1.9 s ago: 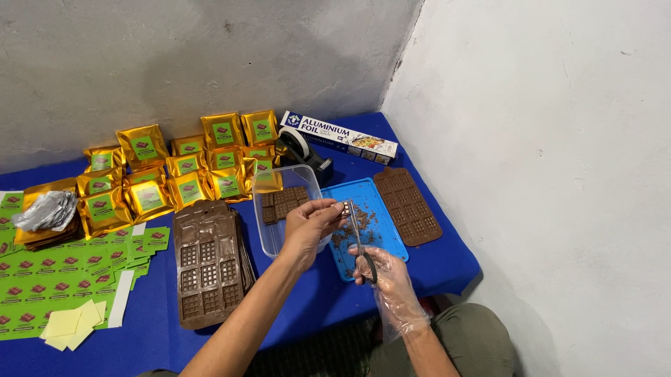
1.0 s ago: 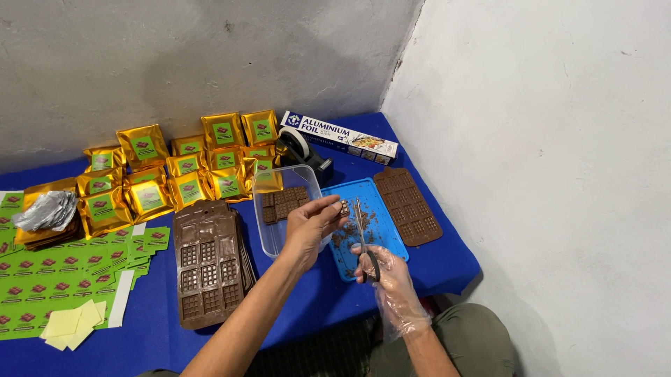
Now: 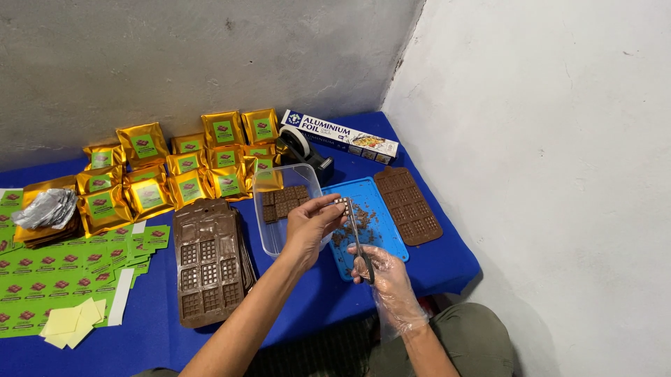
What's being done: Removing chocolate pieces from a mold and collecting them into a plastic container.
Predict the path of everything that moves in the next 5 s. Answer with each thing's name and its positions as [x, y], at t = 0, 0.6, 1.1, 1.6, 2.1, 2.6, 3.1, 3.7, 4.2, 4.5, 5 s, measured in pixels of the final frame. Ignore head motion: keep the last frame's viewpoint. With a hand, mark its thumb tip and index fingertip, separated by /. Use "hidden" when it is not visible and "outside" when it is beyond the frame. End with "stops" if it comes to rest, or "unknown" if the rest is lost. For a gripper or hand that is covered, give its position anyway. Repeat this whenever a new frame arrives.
black-handled scissors: [359, 244] [359, 244] [359, 244] [360, 244] [360, 244] [366, 240] [368, 236] [362, 234] [342, 240] [333, 257] [333, 257]
small chocolate bar: [342, 206] [343, 207] [343, 206] [343, 207] [345, 209] [342, 209] [334, 208] [291, 210] [268, 209] [270, 208] [277, 199]
left hand: [342, 208]/[340, 198] [343, 208]/[341, 198] [343, 208]/[340, 199] [343, 207]/[341, 198] [346, 210]/[344, 201] [343, 210]/[340, 199] [333, 208]/[334, 195] [293, 213]/[290, 198] [270, 211]/[265, 197] [270, 209]/[265, 196] [265, 201]/[259, 190]
right hand: [354, 262]/[350, 249] [354, 260]/[349, 250] [353, 260]/[349, 251] [355, 260]/[350, 249] [354, 260]/[350, 249] [357, 255]/[355, 243] [374, 256]/[374, 236] [369, 251]/[369, 239] [344, 235]/[346, 226] [265, 221]/[260, 193] [265, 210]/[258, 186]

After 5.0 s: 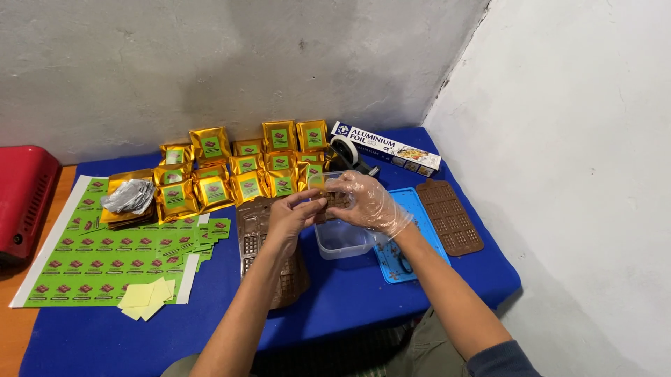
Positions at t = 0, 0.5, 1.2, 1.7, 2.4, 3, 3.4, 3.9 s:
left hand: [326, 201]/[317, 191] [288, 193]/[281, 185] [266, 202]/[260, 194] [260, 205]/[256, 198] [258, 226]/[247, 216] [265, 252]/[234, 236] [265, 248]/[232, 236] [271, 241]/[264, 243]
right hand: [326, 209]/[322, 186] [330, 204]/[330, 192] [330, 206]/[328, 200] [329, 204]/[326, 201] [337, 188]/[326, 193] [286, 264]/[288, 252] [282, 262]/[283, 245] [283, 271]/[279, 246]

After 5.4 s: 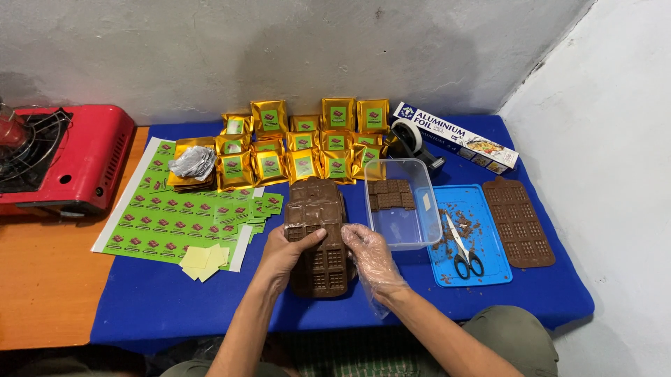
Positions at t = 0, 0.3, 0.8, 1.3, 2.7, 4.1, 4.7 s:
left hand: [329, 229]/[317, 226] [330, 230]/[318, 226] [330, 230]/[319, 226] [331, 230]/[320, 225] [330, 244]/[317, 223] [331, 230]/[321, 226] [330, 232]/[319, 225]
right hand: [337, 228]/[330, 230] [337, 226]/[329, 231] [340, 225]/[331, 229] [335, 228]/[329, 229] [321, 241]/[325, 239] [330, 213]/[332, 217] [336, 225]/[333, 223]

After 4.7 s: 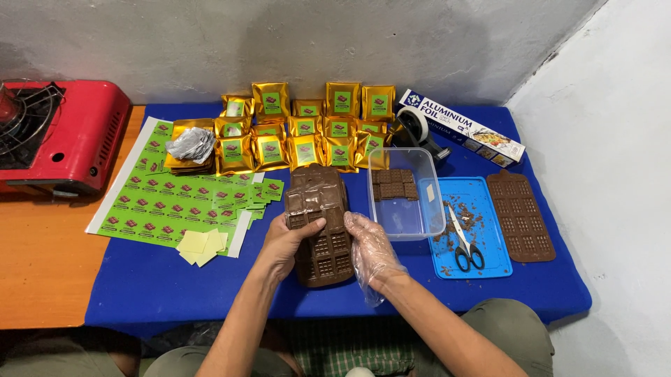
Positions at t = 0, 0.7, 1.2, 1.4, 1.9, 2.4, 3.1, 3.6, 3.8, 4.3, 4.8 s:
right hand: [339, 213]/[336, 211] [339, 214]/[336, 211] [337, 210]/[330, 212] [335, 210]/[332, 213] [338, 211]/[334, 212] [335, 208]/[339, 210] [329, 231]/[329, 195] [326, 231]/[327, 195] [325, 230]/[327, 197] [328, 228]/[327, 200] [330, 223]/[329, 207]

